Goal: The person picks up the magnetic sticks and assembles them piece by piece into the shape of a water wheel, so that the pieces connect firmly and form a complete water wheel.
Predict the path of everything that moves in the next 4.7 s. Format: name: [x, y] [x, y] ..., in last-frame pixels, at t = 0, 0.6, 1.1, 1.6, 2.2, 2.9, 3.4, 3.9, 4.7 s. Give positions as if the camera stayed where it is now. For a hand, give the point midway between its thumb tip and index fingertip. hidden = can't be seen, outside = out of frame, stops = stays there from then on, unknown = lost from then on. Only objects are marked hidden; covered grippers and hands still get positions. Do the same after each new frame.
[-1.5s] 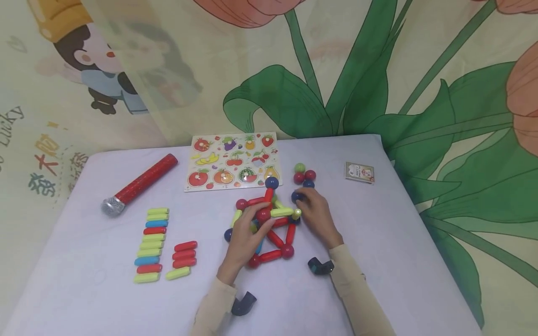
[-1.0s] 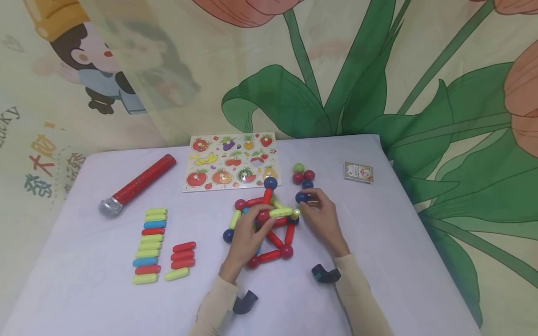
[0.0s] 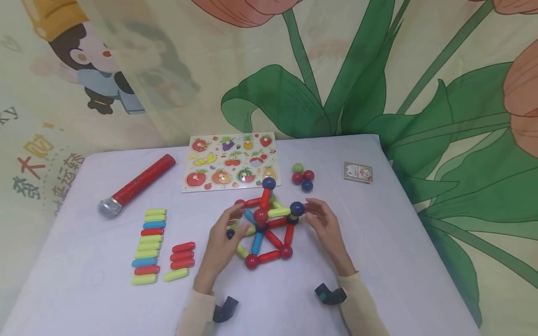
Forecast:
dark blue magnetic ball: [297, 209] [297, 209] [297, 209] [283, 189] [277, 187] stops
red magnetic stick: [183, 247] [183, 247] [207, 227] [245, 248] [271, 240] [281, 215] stops
red magnetic stick: [182, 256] [182, 256] [182, 256] [182, 256] [182, 256] [184, 256] [182, 247] [259, 243] [299, 218]
left hand: [244, 215] [185, 240] [208, 228] [247, 245] [272, 240] [189, 248] [189, 243] [263, 240] [192, 243]
right hand: [305, 208] [300, 232] [281, 251] [293, 232] [277, 236] [285, 212] [306, 213] [272, 240] [302, 213]

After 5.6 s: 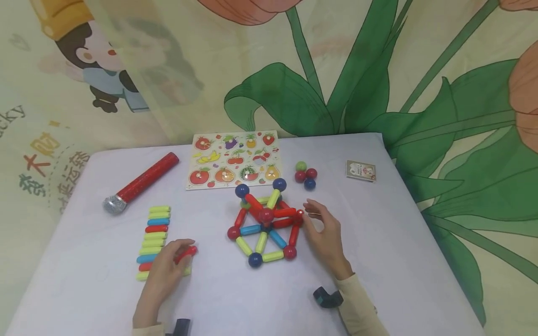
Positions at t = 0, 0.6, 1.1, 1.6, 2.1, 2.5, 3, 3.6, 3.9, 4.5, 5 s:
dark blue magnetic ball: [279, 185] [279, 185] [279, 185] [279, 185] [279, 185] [279, 185] [260, 177] stops
dark blue magnetic ball: [310, 184] [310, 184] [308, 185] [305, 190] [301, 207] [302, 207] [290, 186] stops
red magnetic stick: [285, 213] [285, 213] [285, 213] [285, 213] [285, 213] [284, 211] [277, 197] stops
red magnetic stick: [300, 216] [300, 216] [300, 216] [300, 216] [300, 216] [299, 216] [288, 196] stops
red magnetic stick: [187, 253] [250, 231] [197, 243] [195, 245] [216, 233] [243, 229] [250, 240] [272, 232] [288, 211] [284, 208] [284, 209]
lime green magnetic stick: [187, 272] [187, 272] [187, 272] [187, 272] [187, 272] [187, 272] [187, 272] [187, 272] [187, 272] [183, 269] [220, 243]
left hand: [191, 250] [249, 232] [201, 240] [197, 242] [219, 233] [247, 227] [254, 238] [270, 233] [237, 231] [192, 264] [226, 240]
right hand: [304, 210] [290, 224] [305, 188] [303, 191] [301, 205] [294, 238] [293, 227] [282, 227] [296, 212] [291, 211] [285, 225]

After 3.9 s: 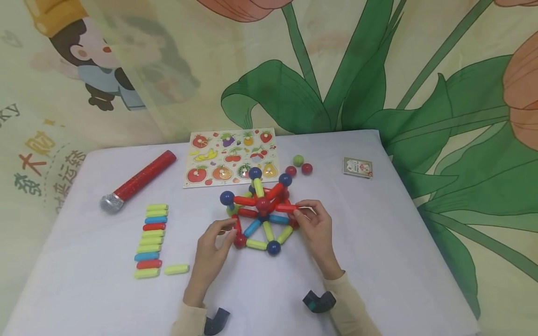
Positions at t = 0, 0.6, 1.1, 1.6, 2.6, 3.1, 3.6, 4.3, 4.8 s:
lime green magnetic stick: [177, 269] [181, 266] [217, 239] [267, 230] [292, 217] [288, 215] [295, 212] [297, 214] [297, 216]
red magnetic ball: [307, 169] [307, 169] [307, 169] [307, 169] [307, 169] [307, 169] [307, 169] [309, 172] [301, 203]
left hand: [235, 228] [190, 262] [224, 237] [267, 234] [243, 239] [243, 239] [243, 239] [248, 247] [248, 247]
right hand: [293, 209] [289, 208] [283, 222] [263, 238] [297, 210] [285, 217] [292, 207] [304, 173] [302, 199]

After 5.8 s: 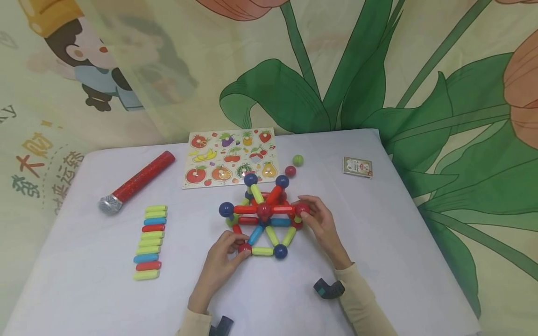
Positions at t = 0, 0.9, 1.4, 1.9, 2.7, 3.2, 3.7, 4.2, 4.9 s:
dark blue magnetic ball: [250, 179] [251, 179] [250, 180] [250, 183] [249, 183] [249, 184] [249, 183] [249, 183] [239, 189]
dark blue magnetic ball: [282, 181] [283, 181] [282, 181] [281, 181] [281, 180] [281, 181] [281, 180] [281, 181] [268, 175]
red magnetic stick: [283, 210] [282, 210] [283, 210] [287, 209] [287, 209] [286, 209] [286, 209] [286, 209] [285, 198]
lime green magnetic stick: [298, 218] [298, 219] [298, 220] [301, 216] [301, 216] [301, 216] [300, 216] [301, 216] [296, 200]
red magnetic ball: [302, 208] [301, 211] [302, 211] [305, 207] [305, 207] [305, 207] [305, 206] [304, 208] [300, 190]
lime green magnetic stick: [146, 275] [146, 275] [146, 275] [146, 275] [166, 262] [225, 197] [236, 198] [238, 200] [236, 207]
left hand: [248, 247] [248, 247] [249, 248] [199, 251] [169, 258] [221, 189] [235, 190] [234, 191] [232, 230]
right hand: [299, 205] [288, 208] [304, 220] [299, 218] [299, 219] [300, 218] [300, 218] [301, 218] [296, 234]

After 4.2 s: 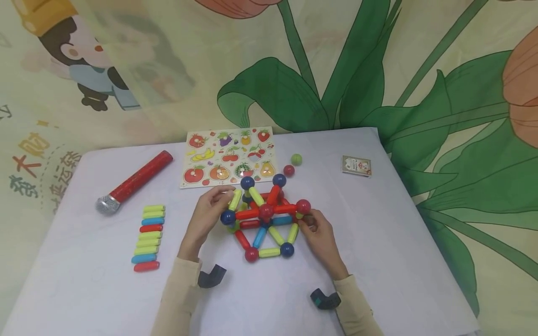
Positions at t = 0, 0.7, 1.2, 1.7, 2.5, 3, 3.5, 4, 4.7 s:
dark blue magnetic ball: [247, 183] [237, 189] [247, 233] [245, 232] [288, 237] stops
dark blue magnetic ball: [279, 180] [266, 175] [237, 199] [237, 200] [252, 243] [252, 243] [252, 243] hidden hidden
red magnetic stick: [273, 195] [267, 190] [256, 203] [255, 203] [259, 223] stops
red magnetic stick: [284, 209] [283, 198] [268, 190] [267, 190] [246, 209] stops
lime green magnetic stick: [299, 216] [295, 200] hidden hidden [231, 222] stops
red magnetic ball: [303, 207] [298, 190] [262, 176] [261, 176] [227, 212] stops
lime green magnetic stick: [235, 200] [234, 207] [269, 241] [269, 239] [298, 215] stops
red magnetic stick: [146, 267] [146, 267] [146, 267] [146, 267] [146, 267] [150, 266] [197, 249] [273, 243] [275, 241]
left hand: [232, 191] [230, 230] [271, 271] [237, 212] [223, 253] [149, 270] [199, 248] [277, 246] [276, 245]
right hand: [299, 218] [294, 233] [298, 203] [285, 248] [297, 209] stops

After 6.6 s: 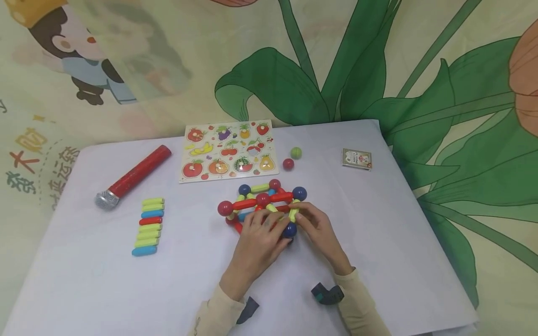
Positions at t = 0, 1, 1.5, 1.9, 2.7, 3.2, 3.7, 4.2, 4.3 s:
light blue magnetic stick: [145, 250] [146, 251] [158, 248] [226, 228] [236, 222] stops
left hand: [288, 232] [147, 254] [162, 245] [215, 220] [225, 214] [231, 238] [231, 217] [235, 214] [236, 214]
right hand: [290, 211] [296, 227] [298, 225] [298, 226] [299, 224] [293, 236] [297, 206] [289, 207] [289, 207]

